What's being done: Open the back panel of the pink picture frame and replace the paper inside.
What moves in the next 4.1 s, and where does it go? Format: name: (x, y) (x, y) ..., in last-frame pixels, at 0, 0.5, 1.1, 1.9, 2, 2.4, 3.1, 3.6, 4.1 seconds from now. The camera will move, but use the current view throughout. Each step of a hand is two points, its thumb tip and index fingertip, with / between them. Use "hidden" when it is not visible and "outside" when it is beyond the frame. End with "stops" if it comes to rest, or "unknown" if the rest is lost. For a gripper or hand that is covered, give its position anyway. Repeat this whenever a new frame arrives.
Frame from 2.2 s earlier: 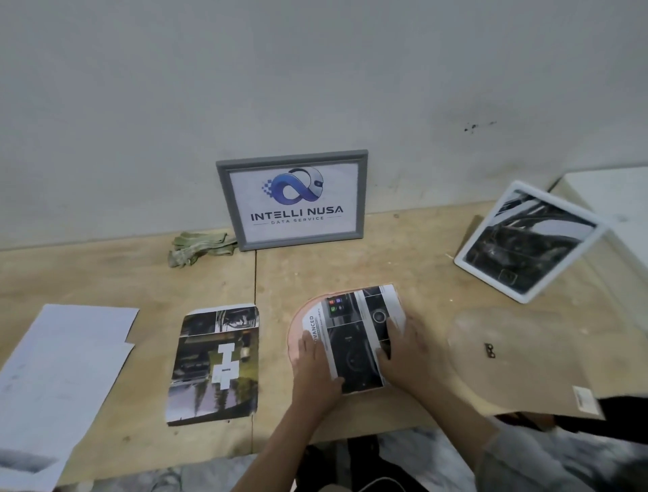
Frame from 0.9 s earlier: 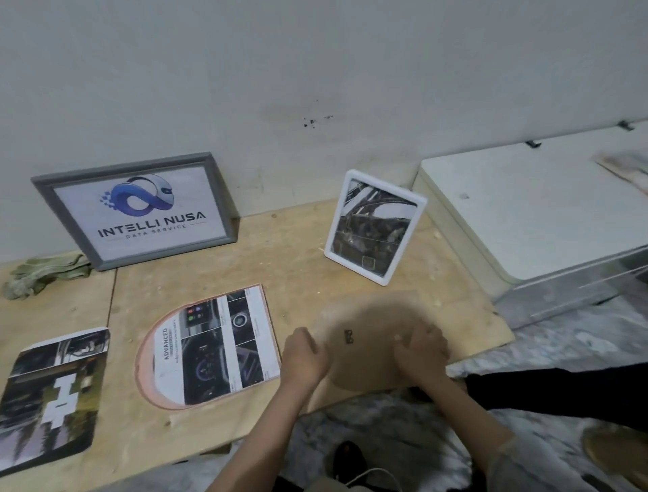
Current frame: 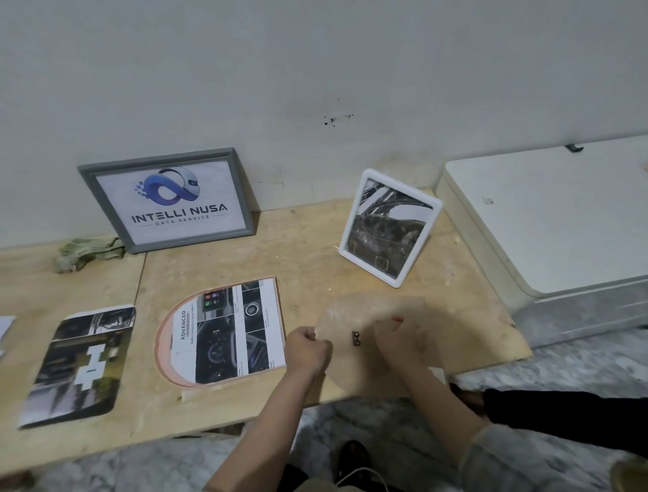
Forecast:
arched brown back panel: (378, 344) (332, 336) (201, 332) (206, 335) (207, 336) (216, 330) stops
left hand: (326, 342)/(327, 340) (272, 339)/(281, 326) (164, 341)/(156, 347) (183, 354)/(173, 343) (182, 353)/(171, 340) (199, 369)/(183, 302) (192, 372)/(180, 303) (186, 378)/(205, 299) (180, 379)/(189, 296)
right hand: (380, 321)/(391, 320) (375, 315)/(389, 320) (244, 321)/(268, 303) (245, 331)/(267, 310) (243, 337)/(266, 310) (275, 352)/(254, 292) (279, 340)/(250, 290) (264, 357)/(251, 290) (267, 333)/(256, 281)

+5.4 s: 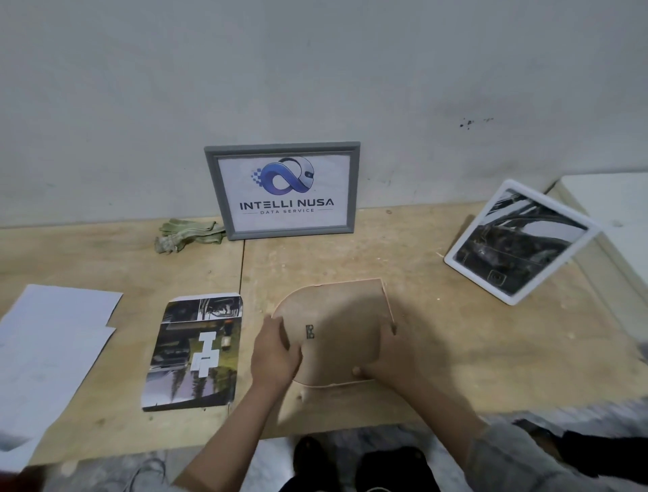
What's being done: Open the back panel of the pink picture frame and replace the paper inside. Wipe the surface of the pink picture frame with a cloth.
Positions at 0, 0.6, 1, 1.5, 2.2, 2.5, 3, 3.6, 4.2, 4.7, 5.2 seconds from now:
pink arched picture frame: (334, 333) (314, 315) (298, 280) (292, 255) (97, 285) (74, 278) (79, 272) (196, 249) (278, 229) (271, 220) (268, 218)
arched brown back panel: (335, 333) (315, 311) hidden hidden hidden hidden hidden hidden hidden hidden hidden
printed car picture sheet: hidden hidden hidden (292, 251) (101, 282) (80, 277) (86, 271) (195, 246) (277, 224) (268, 216) (265, 211)
crumpled green cloth: (187, 234) (187, 234) (187, 234) (187, 234) (187, 234) (178, 233) (124, 189) (231, 239) (307, 231) (303, 246) (305, 215)
left hand: (299, 339)/(284, 323) (259, 299)/(252, 301) (245, 259)/(246, 274) (244, 282)/(260, 289) (41, 325)/(57, 339) (20, 316)/(42, 326) (28, 304)/(42, 315) (134, 273)/(137, 298) (207, 243)/(219, 268) (194, 235)/(209, 263) (188, 237)/(206, 265)
right hand: (351, 370)/(386, 314) (346, 339)/(354, 315) (352, 288)/(350, 285) (353, 238)/(336, 252) (190, 250)/(186, 239) (195, 240)/(187, 227) (145, 195)/(138, 183) (273, 248)/(240, 225) (336, 223)/(325, 224) (345, 256)/(319, 231) (335, 207)/(314, 204)

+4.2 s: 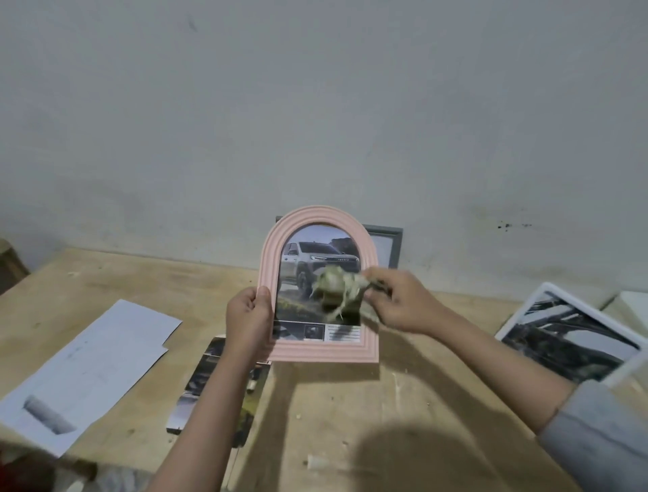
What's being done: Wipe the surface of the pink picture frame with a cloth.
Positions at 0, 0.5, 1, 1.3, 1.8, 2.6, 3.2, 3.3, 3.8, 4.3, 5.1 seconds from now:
pink arched picture frame: (318, 285) (313, 276) (311, 273) (332, 290) (318, 277) (322, 280) (313, 296) (329, 299) (328, 290) (318, 292) (315, 288)
printed car picture sheet: (318, 281) (312, 273) (310, 269) (332, 287) (318, 273) (323, 270) (313, 296) (327, 296) (332, 280) (318, 287) (316, 287)
crumpled green cloth: (340, 290) (336, 305) (340, 276) (325, 242) (307, 340) (305, 309) (330, 270) (335, 249) (295, 313) (317, 291) (289, 364)
left hand: (261, 286)/(266, 307) (254, 278)/(259, 302) (250, 278)/(257, 301) (270, 280)/(278, 301) (254, 274)/(266, 293) (256, 277)/(267, 296) (258, 279)/(266, 302) (264, 282)/(276, 291) (264, 281)/(273, 296) (255, 283)/(262, 304) (251, 290)/(256, 312)
right hand: (366, 288)/(357, 288) (372, 321)/(352, 294) (365, 274)/(348, 268) (365, 256)/(334, 231) (355, 349)/(308, 330) (352, 322)/(309, 291) (366, 285)/(337, 255) (376, 274)/(347, 232) (341, 328)/(296, 292) (349, 291)/(317, 270) (322, 360)/(280, 349)

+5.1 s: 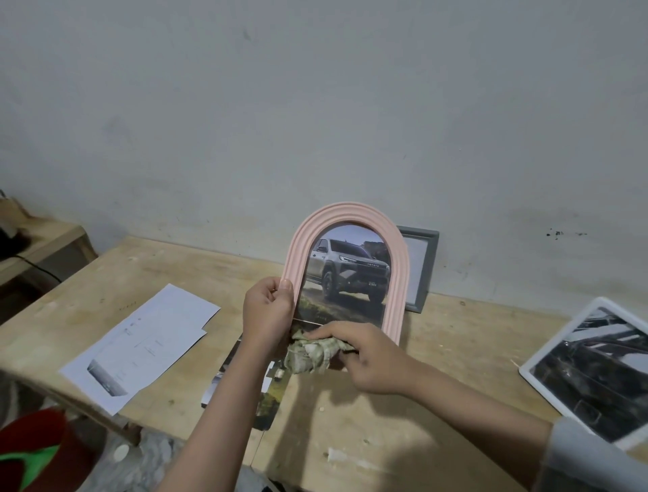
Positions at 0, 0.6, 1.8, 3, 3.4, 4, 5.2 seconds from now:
pink arched picture frame: (343, 283) (365, 312) (300, 260) (317, 286) (353, 316) (318, 325) (176, 272)
printed car picture sheet: (344, 282) (363, 312) (301, 258) (316, 282) (351, 314) (317, 321) (178, 273)
crumpled green cloth: (314, 352) (322, 265) (358, 316) (352, 282) (310, 259) (277, 373) (269, 277)
left hand: (283, 280)/(286, 301) (312, 285)/(310, 303) (251, 279)/(261, 296) (286, 299)/(289, 308) (303, 307)/(310, 321) (274, 327)/(287, 335) (145, 299)/(158, 298)
right hand: (346, 352)/(306, 337) (347, 263)/(317, 257) (383, 336)/(359, 299) (358, 281)/(342, 258) (347, 290)/(313, 250) (305, 389)/(270, 368) (271, 280)/(261, 270)

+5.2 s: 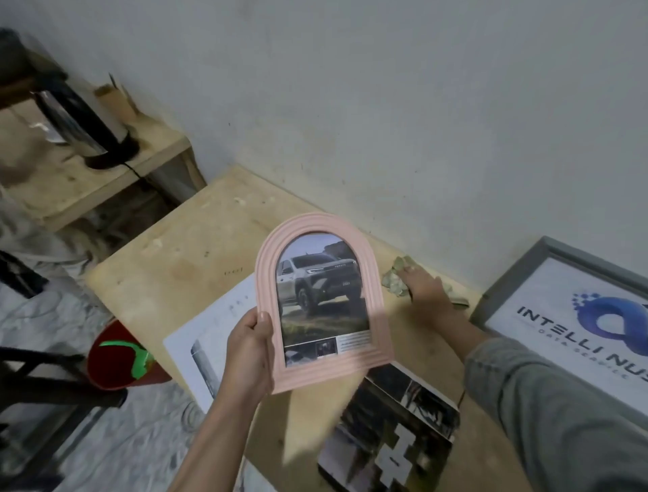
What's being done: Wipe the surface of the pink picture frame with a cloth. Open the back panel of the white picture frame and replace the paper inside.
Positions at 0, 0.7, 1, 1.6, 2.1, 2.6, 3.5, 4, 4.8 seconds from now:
pink arched picture frame: (322, 302) (598, 377) outside outside outside outside stops
printed car picture sheet: (322, 299) (597, 375) outside outside outside stops
left hand: (267, 311)/(284, 313) (510, 352)/(516, 347) outside outside outside outside outside outside outside
right hand: (413, 291)/(399, 268) outside outside outside outside outside outside outside outside

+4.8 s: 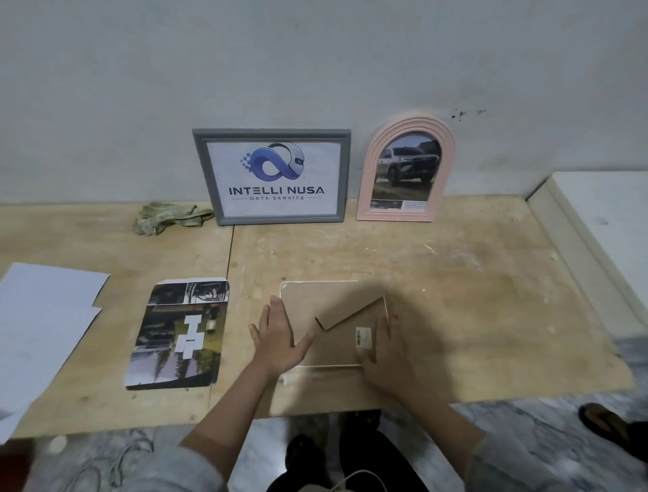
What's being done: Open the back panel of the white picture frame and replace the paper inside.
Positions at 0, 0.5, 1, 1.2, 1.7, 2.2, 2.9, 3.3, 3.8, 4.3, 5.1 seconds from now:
rectangular brown back panel with stand: (333, 323) (336, 327) (334, 322) (334, 322) (334, 321) (333, 322) (335, 322) (334, 319) (330, 312) stops
left hand: (315, 330)/(275, 297) (315, 356)/(271, 324) (313, 352)/(269, 326) (313, 352)/(267, 326) (313, 352)/(267, 325) (313, 352)/(267, 325) (313, 349)/(266, 328) (316, 351)/(260, 329) (315, 353)/(280, 342) (324, 352)/(280, 336) (284, 336)/(281, 326)
right hand: (360, 345)/(383, 316) (296, 306)/(282, 282) (286, 310)/(282, 293) (284, 312)/(281, 294) (300, 332)/(280, 289) (307, 336)/(282, 292) (287, 327)/(270, 286) (293, 321)/(272, 287) (363, 311)/(381, 290) (358, 319)/(381, 294) (366, 315)/(381, 298)

